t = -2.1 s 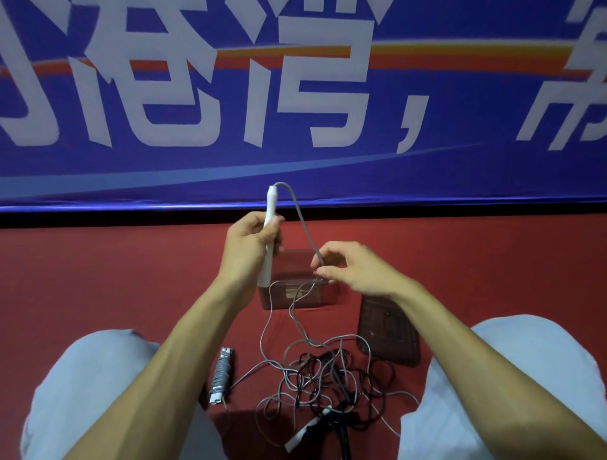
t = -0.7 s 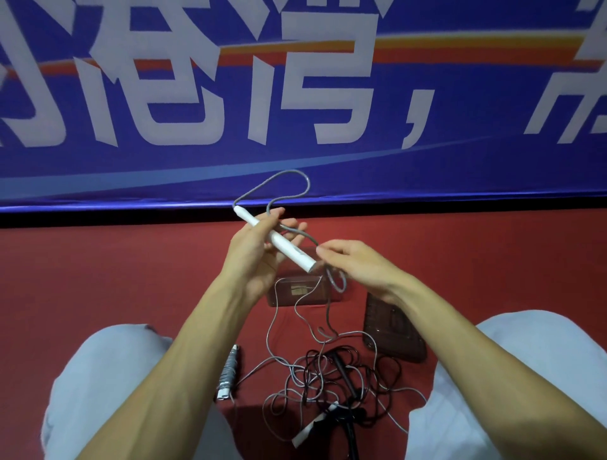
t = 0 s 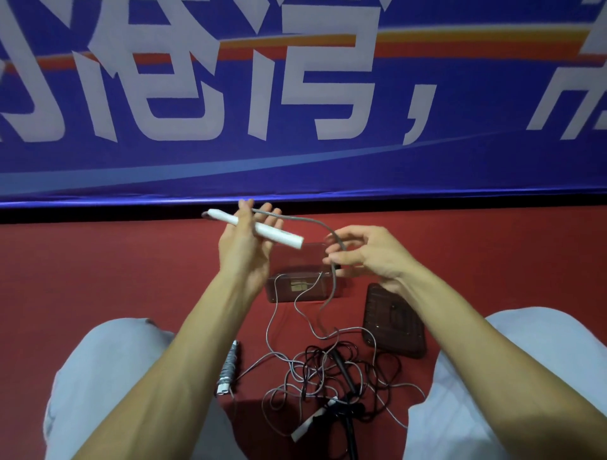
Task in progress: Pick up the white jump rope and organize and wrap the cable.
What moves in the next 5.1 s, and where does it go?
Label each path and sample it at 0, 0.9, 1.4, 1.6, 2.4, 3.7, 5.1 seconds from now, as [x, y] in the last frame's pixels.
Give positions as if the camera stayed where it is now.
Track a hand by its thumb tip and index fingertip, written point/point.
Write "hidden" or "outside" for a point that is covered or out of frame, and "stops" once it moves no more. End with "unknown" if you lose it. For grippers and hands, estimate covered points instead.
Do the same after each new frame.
white-handled jump rope with grey cord: [267, 231] [299, 271] [294, 274] [293, 270] [278, 245] [282, 235] [301, 255]
left hand: [246, 202]/[258, 203] [325, 266]/[323, 277] [316, 264]/[314, 269] [314, 255]/[315, 257] [273, 215]/[276, 213] [282, 203]/[283, 205] [311, 224]/[315, 228]
right hand: [330, 263]/[325, 245] [357, 243]/[362, 243] [385, 217]/[385, 222] [380, 214]/[369, 225] [335, 247]/[329, 240] [320, 264]/[307, 251] [371, 208]/[366, 205]

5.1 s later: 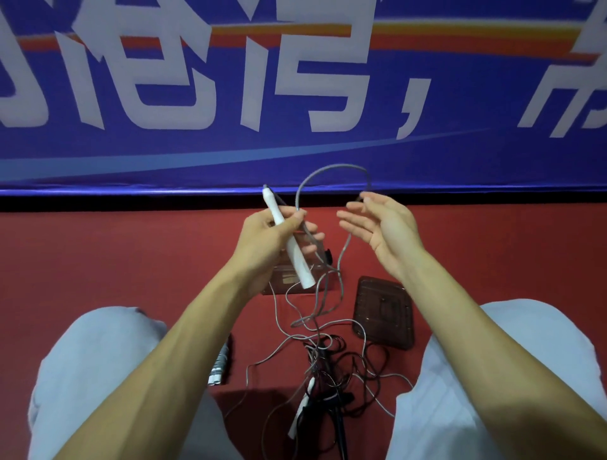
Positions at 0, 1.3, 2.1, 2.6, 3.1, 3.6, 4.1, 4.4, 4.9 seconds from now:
white-handled jump rope with grey cord: [292, 246] [306, 268] [266, 218] [291, 267] [288, 267] [276, 232] [280, 257] [298, 271] [284, 238]
left hand: [303, 215]/[306, 219] [331, 256]/[329, 266] [256, 192]/[258, 192] [306, 253]/[316, 251] [311, 238]/[318, 247] [269, 193]/[273, 193] [298, 230]/[306, 231] [323, 252]/[332, 254] [289, 201]/[292, 204]
right hand: [363, 200]/[358, 197] [378, 193]/[373, 180] [308, 274]/[299, 276] [355, 213]/[349, 197] [362, 208]/[367, 194] [310, 288]/[298, 279] [338, 222]/[332, 214] [368, 202]/[368, 194] [343, 250]/[323, 232]

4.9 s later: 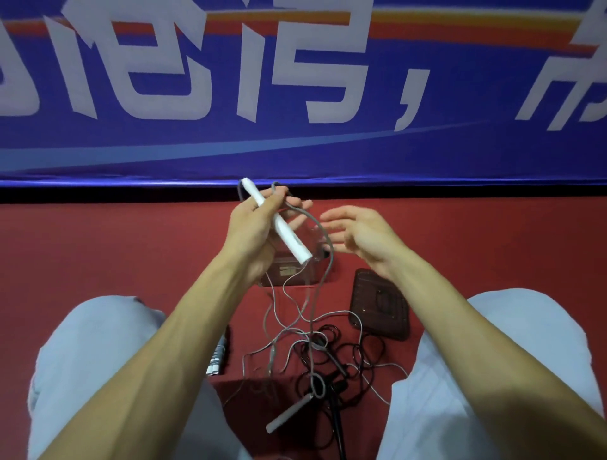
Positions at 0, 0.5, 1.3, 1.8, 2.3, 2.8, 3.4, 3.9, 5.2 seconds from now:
white-handled jump rope with grey cord: [282, 228] [277, 227] [298, 251] [274, 221] [280, 251] [295, 256] [278, 249] [313, 238] [325, 217]
left hand: [286, 191]/[290, 193] [276, 188]/[281, 184] [317, 224]/[321, 229] [270, 189]/[274, 186] [295, 226]/[302, 224] [317, 230]/[320, 237] [296, 213]/[301, 224] [314, 248]/[302, 257] [323, 227]/[312, 242]
right hand: [340, 241]/[321, 222] [323, 237]/[314, 230] [357, 199]/[355, 189] [304, 252]/[302, 257] [331, 223]/[323, 216] [361, 189]/[355, 191] [328, 237]/[326, 231] [333, 217]/[333, 221] [367, 173]/[368, 208]

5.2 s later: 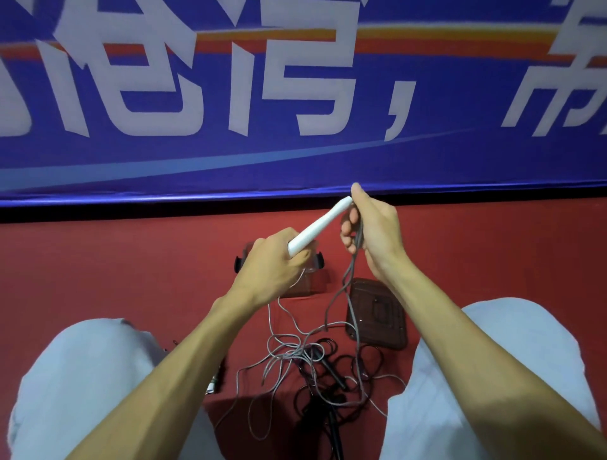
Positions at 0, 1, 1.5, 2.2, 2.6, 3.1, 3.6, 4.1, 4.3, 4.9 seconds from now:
white-handled jump rope with grey cord: [313, 231] [221, 206] [307, 248] [302, 231] [278, 220] [310, 270] [312, 274] [325, 274] [322, 255] [283, 217]
left hand: [311, 241]/[301, 257] [234, 196]/[235, 218] [300, 239]/[277, 272] [278, 230]/[296, 232] [253, 222]/[263, 246] [285, 250]/[274, 273] [298, 242]/[284, 264] [312, 288]/[321, 250] [307, 264]/[319, 218] [273, 222]/[271, 242]
right hand: [353, 187]/[355, 221] [297, 280]/[304, 282] [318, 234]/[327, 235] [331, 235]/[323, 232] [298, 291]/[292, 282] [317, 242]/[310, 246] [309, 244]/[315, 256] [319, 249]/[328, 261] [334, 223]/[333, 238] [315, 291]/[299, 274]

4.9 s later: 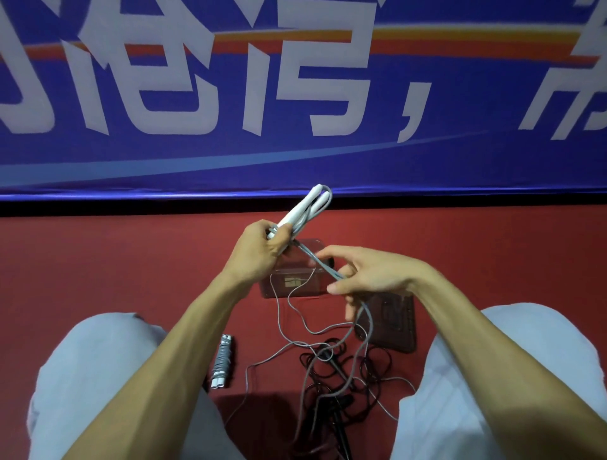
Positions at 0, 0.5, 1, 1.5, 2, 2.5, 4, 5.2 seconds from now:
white-handled jump rope with grey cord: [299, 216] [314, 263] [328, 293] [331, 252] [299, 211] [290, 227] [302, 215] [267, 206]
left hand: [288, 222]/[286, 241] [311, 274]/[289, 274] [331, 306]/[302, 291] [308, 258]/[319, 250] [286, 219]/[292, 227] [286, 237]/[275, 232] [284, 227]/[294, 232] [266, 217]/[262, 215]
right hand: [329, 290]/[313, 273] [339, 248]/[324, 246] [327, 258]/[346, 248] [343, 255]/[340, 254] [324, 285]/[311, 272] [336, 265]/[322, 257] [338, 245]/[328, 238] [325, 254]/[336, 266]

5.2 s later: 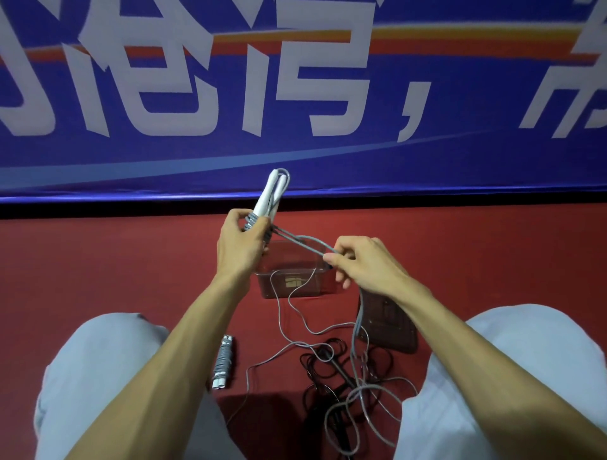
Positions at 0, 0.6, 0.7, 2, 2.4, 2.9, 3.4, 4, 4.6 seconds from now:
white-handled jump rope with grey cord: [266, 207] [275, 221] [288, 237] [331, 242] [301, 224] [295, 236] [325, 284] [327, 247] [287, 223]
left hand: [265, 218]/[261, 216] [277, 237]/[260, 228] [286, 254]/[272, 238] [323, 259]/[327, 262] [298, 231]/[310, 206] [297, 252]/[289, 235] [312, 296]/[320, 283] [327, 258]/[327, 251] [289, 218]/[291, 221]
right hand: [324, 254]/[335, 267] [324, 256]/[323, 261] [327, 257]/[324, 257] [347, 234]/[344, 247] [323, 241]/[338, 276] [331, 280]/[335, 283] [330, 252]/[328, 249] [342, 243]/[337, 243] [338, 273]/[335, 267]

